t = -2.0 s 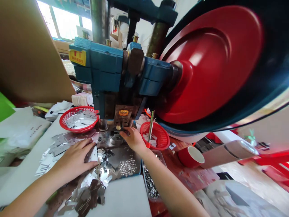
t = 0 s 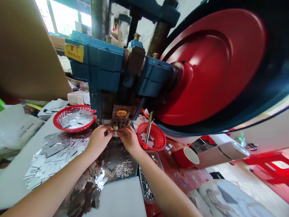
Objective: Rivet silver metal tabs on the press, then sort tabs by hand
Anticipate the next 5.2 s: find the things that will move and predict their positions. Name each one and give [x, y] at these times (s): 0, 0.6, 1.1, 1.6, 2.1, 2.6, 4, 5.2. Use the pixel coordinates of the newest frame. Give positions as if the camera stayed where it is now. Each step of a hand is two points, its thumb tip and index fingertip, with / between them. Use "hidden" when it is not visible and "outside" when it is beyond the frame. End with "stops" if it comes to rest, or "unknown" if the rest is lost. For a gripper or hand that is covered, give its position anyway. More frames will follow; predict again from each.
left hand: [112, 131]/[112, 130] [110, 130]/[110, 127] [107, 155]/[106, 154] [107, 156]/[107, 155] [108, 158]/[106, 156] [109, 158]/[111, 157] [110, 131]/[110, 131] [122, 167]/[122, 170]
right hand: [118, 132]/[117, 131] [123, 131]/[121, 127] [132, 143]/[128, 141] [128, 146]/[126, 146] [129, 140]/[127, 142] [116, 135]/[113, 134] [121, 137]/[115, 133] [122, 157]/[120, 154]

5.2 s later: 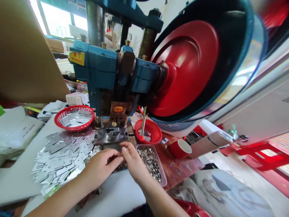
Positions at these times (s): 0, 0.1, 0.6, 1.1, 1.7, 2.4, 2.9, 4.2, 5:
silver metal tab: hidden hidden hidden hidden hidden hidden [83, 146] [114, 129] [114, 129]
left hand: [121, 157]/[121, 160] [121, 158]/[119, 164] [102, 170]/[102, 168] [107, 141]/[108, 133] [85, 142]/[86, 138] [85, 148]/[81, 139] [85, 149]/[84, 138] [109, 129]/[110, 129] [111, 127]/[115, 126]
right hand: [121, 148]/[119, 146] [117, 154]/[117, 150] [143, 146]/[141, 142] [143, 138]/[138, 137] [142, 138]/[134, 138] [119, 129]/[118, 128] [138, 137]/[136, 135] [118, 127]/[115, 127] [117, 127]/[114, 125]

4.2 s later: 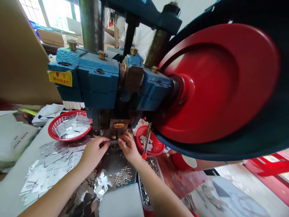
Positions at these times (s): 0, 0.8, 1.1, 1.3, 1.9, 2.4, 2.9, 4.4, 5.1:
left hand: [109, 141]/[109, 140] [111, 138]/[115, 135] [105, 153]/[106, 152] [106, 171]/[108, 171] [112, 182]/[112, 177] [109, 174]/[110, 169] [104, 159]/[103, 161] [108, 138]/[110, 135] [102, 138]/[102, 135]
right hand: [119, 139]/[115, 138] [117, 138]/[114, 135] [126, 147]/[122, 146] [129, 155]/[125, 154] [128, 156]/[124, 155] [129, 153]/[125, 149] [124, 147]/[121, 149] [114, 146]/[112, 141] [149, 148]/[137, 145]

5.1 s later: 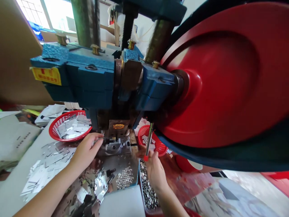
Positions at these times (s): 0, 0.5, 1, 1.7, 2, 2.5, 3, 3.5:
silver metal tab: hidden hidden hidden hidden [82, 159] [90, 164] [101, 166] [100, 160]
left hand: [102, 138]/[103, 135] [86, 162]/[88, 159] [90, 163]/[92, 157] [84, 164]/[86, 160] [75, 157]/[74, 155] [92, 167]/[91, 153] [100, 165]/[100, 159] [97, 160]/[98, 155]
right hand: [151, 149]/[138, 146] [127, 143]/[125, 139] [149, 138]/[147, 135] [125, 162]/[123, 164] [143, 154]/[141, 152] [115, 168]/[114, 168] [130, 161]/[128, 164] [116, 142]/[112, 139]

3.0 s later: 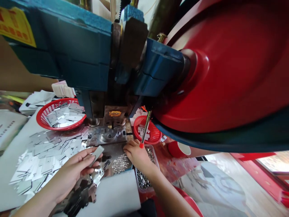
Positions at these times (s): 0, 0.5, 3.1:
small red plastic basket: [148, 130] [148, 130] [168, 183]
silver metal tab: [96, 155] [95, 148] hidden
left hand: [95, 154]/[96, 148] [92, 149]/[93, 144] [147, 200]/[154, 212]
right hand: [126, 149]/[124, 153] [112, 132]/[108, 129] [195, 195]/[185, 181]

